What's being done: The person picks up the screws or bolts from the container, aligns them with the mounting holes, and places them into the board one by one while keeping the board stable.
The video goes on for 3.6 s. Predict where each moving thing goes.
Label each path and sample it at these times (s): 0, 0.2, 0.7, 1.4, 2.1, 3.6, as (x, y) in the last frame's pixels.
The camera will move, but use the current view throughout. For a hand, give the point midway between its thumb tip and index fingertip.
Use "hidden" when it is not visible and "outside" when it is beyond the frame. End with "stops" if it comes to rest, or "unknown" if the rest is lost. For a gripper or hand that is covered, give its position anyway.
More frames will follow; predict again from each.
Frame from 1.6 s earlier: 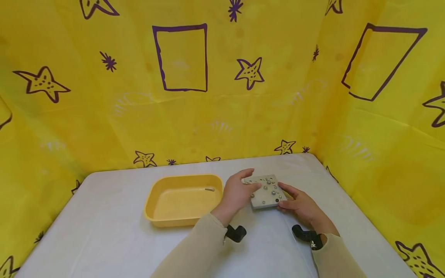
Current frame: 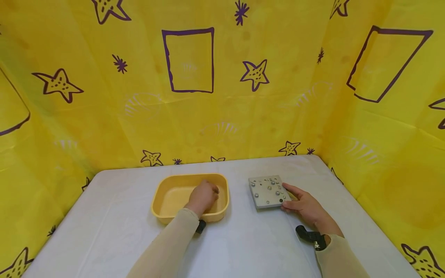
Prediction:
small metal screw: hidden hidden hidden (207, 185) (241, 176) (260, 180)
left hand: (215, 197) (214, 198) (214, 198) (206, 185) (239, 171) (259, 179)

